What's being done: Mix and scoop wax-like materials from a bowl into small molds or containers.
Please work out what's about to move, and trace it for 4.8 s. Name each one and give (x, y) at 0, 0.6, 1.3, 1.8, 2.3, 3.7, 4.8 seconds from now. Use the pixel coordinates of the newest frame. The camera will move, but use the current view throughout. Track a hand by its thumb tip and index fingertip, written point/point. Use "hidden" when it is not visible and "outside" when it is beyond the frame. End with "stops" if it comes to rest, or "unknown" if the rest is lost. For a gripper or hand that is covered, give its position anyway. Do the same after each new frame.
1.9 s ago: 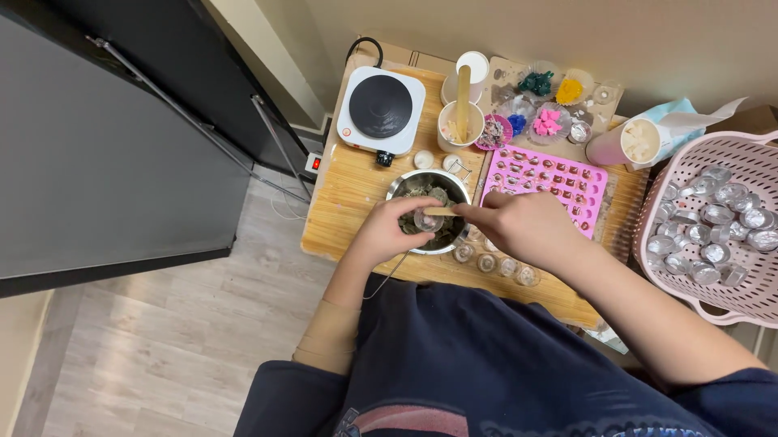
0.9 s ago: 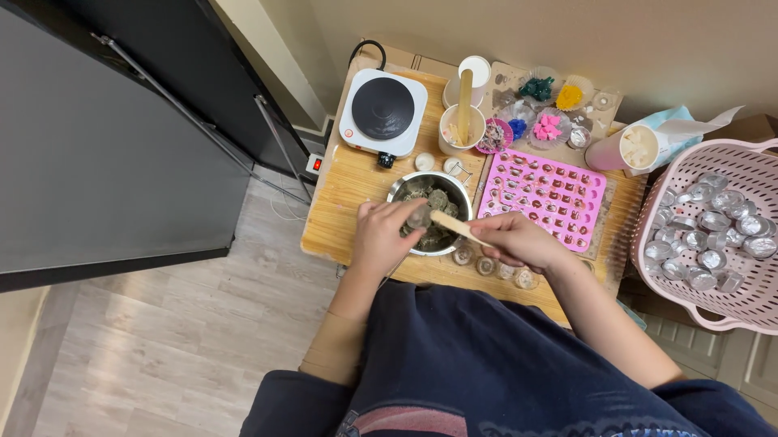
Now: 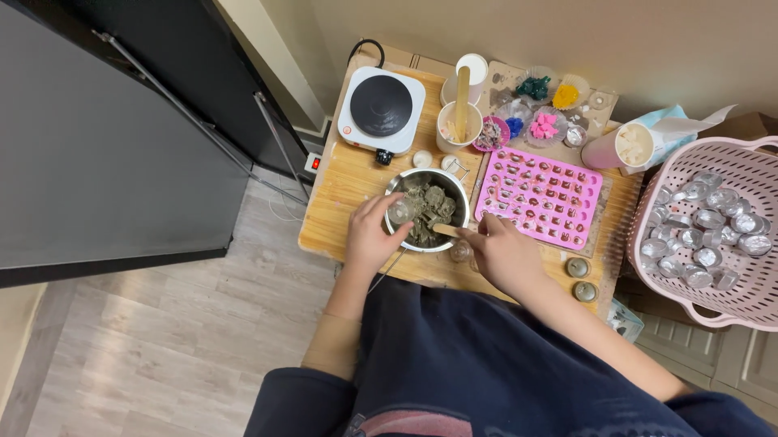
wooden craft stick: (452, 231) (468, 228) (627, 261) (633, 276) (645, 264) (456, 231) (448, 230)
small clear plastic tealight cup: (400, 212) (435, 203) (580, 262) hidden hidden hidden hidden
clear tealight cup with gray-green wax: (577, 266) (577, 266) (577, 266) (577, 266) (602, 256) (434, 222) (430, 220)
left hand: (411, 223)/(401, 194) (446, 215)/(434, 183) (570, 272)/(588, 249) (580, 273)/(606, 250) (614, 274)/(626, 245) (447, 225)/(447, 219) (442, 229)/(444, 221)
right hand: (474, 245)/(457, 231) (497, 249)/(492, 236) (628, 282)/(615, 280) (632, 298)/(619, 294) (640, 287)/(623, 280) (490, 249)/(462, 230) (467, 241)/(453, 226)

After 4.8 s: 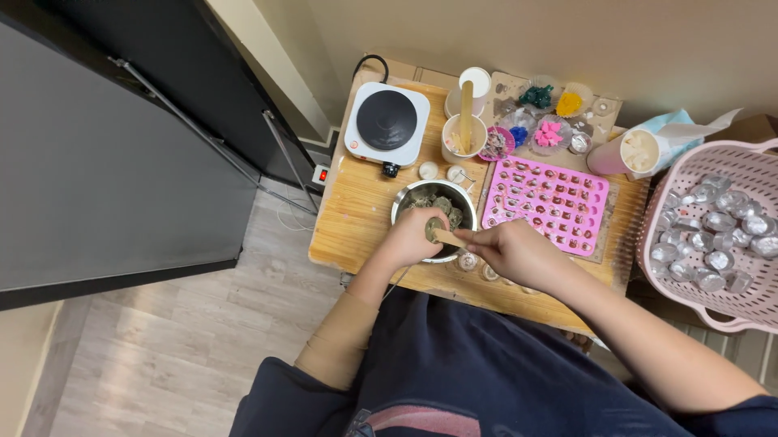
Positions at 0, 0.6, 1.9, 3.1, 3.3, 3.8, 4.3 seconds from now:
wooden craft stick: (451, 239) (451, 244) (456, 203) (448, 206) (446, 214) (441, 215) (438, 215)
clear tealight cup with gray-green wax: (434, 229) (436, 236) (415, 197) (423, 201) (423, 205) stops
left hand: (445, 238)/(447, 231) (440, 245)/(444, 238) (423, 212)/(420, 187) (430, 206)/(429, 192) (426, 212)/(428, 197) (424, 214)/(427, 202) (420, 212)/(425, 204)
right hand: (470, 250)/(456, 236) (466, 253)/(452, 240) (477, 217)/(465, 203) (475, 221)/(465, 202) (474, 233)/(461, 211) (460, 229)/(454, 216) (453, 228)/(449, 214)

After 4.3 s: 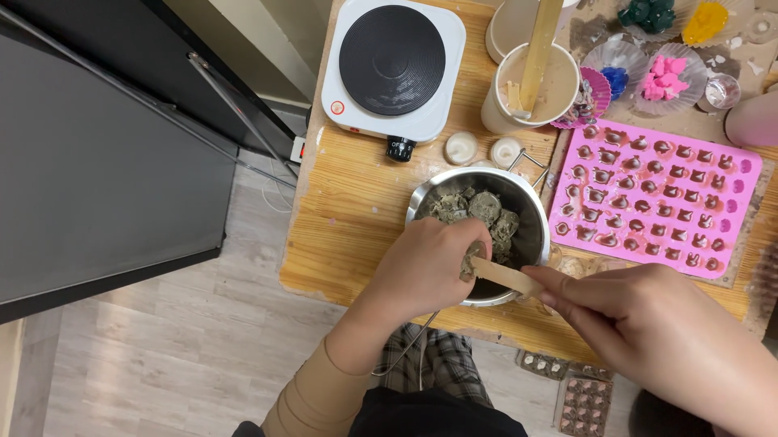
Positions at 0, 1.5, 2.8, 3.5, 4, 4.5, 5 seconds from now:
wooden craft stick: (507, 277) (489, 262) (504, 252) (504, 312) (504, 308) (521, 253) (506, 257)
clear tealight cup with gray-green wax: (470, 260) (468, 262) (454, 237) (437, 226) (436, 225) (441, 231) (460, 251)
left hand: (472, 271)/(482, 257) (450, 250)/(464, 247) (440, 233)/(452, 220) (466, 253)/(430, 203) (465, 251)/(431, 205) (458, 252)/(447, 207) (455, 276)/(473, 233)
right hand: (545, 311)/(529, 274) (512, 290)/(508, 270) (552, 281)/(531, 250) (537, 323)/(526, 301) (540, 321)/(528, 297) (558, 280)/(559, 259) (564, 299)/(539, 255)

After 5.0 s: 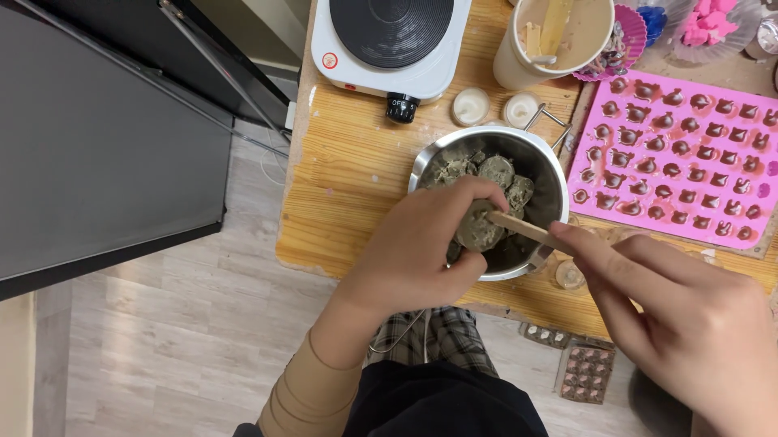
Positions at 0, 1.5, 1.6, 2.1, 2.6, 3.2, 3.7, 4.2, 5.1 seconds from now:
wooden craft stick: (530, 231) (513, 239) (518, 244) (499, 251) (498, 247) (520, 250) (518, 249) (526, 255) (528, 230)
clear tealight cup with gray-green wax: (479, 226) (492, 231) (490, 231) (482, 238) (485, 241) (485, 236) (487, 235) (498, 249) (465, 218)
left hand: (474, 254)/(494, 205) (500, 247)/(505, 222) (500, 247)/(506, 223) (485, 249)/(496, 236) (485, 252)/(500, 237) (497, 258)/(507, 233) (482, 247)/(500, 236) (487, 261)/(506, 247) (472, 240)/(474, 193)
right hand: (595, 275)/(570, 228) (578, 287)/(551, 234) (587, 293)/(559, 240) (575, 316)/(528, 250) (566, 306)/(513, 236) (612, 291)/(585, 247) (600, 286)/(564, 249) (603, 281)/(564, 242) (608, 261)/(587, 228)

